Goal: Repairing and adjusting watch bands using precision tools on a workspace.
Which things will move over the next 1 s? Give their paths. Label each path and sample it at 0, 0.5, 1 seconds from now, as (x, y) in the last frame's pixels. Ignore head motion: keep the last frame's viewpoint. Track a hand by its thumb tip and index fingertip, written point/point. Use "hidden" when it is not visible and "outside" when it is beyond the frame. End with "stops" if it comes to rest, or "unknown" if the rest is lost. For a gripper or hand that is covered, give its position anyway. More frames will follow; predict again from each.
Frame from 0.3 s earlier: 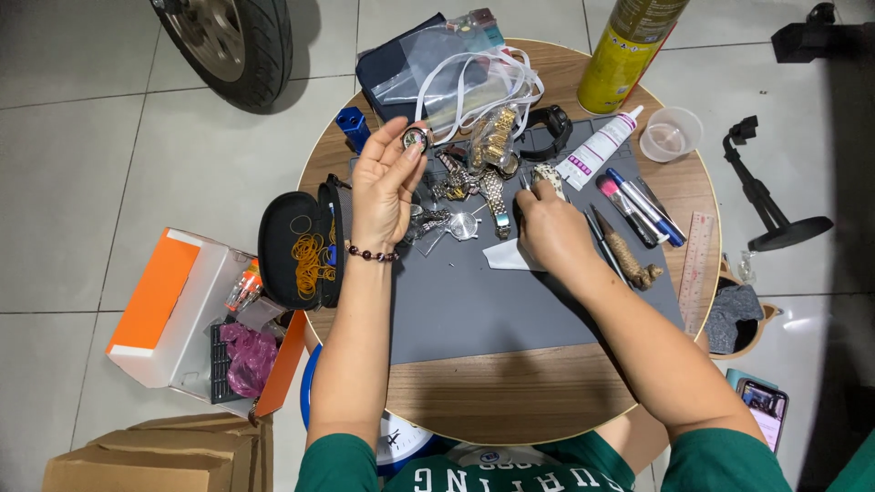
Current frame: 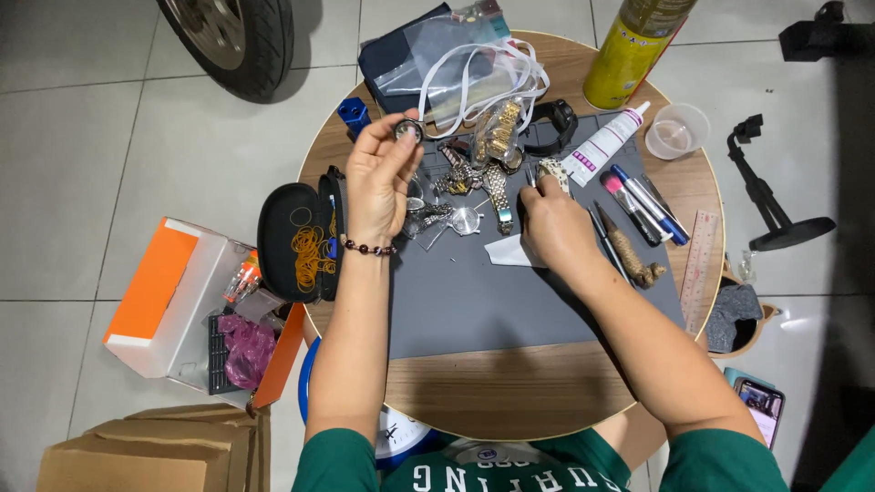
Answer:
round metal watch case: (407, 131) (394, 129) (379, 124)
thin metal tweezers: (530, 179) (479, 161) (426, 142)
left hand: (406, 139)/(397, 119) (391, 130)/(388, 111) (371, 130)/(374, 120)
right hand: (532, 216)/(526, 199) (530, 210)/(528, 204) (448, 156)/(440, 146)

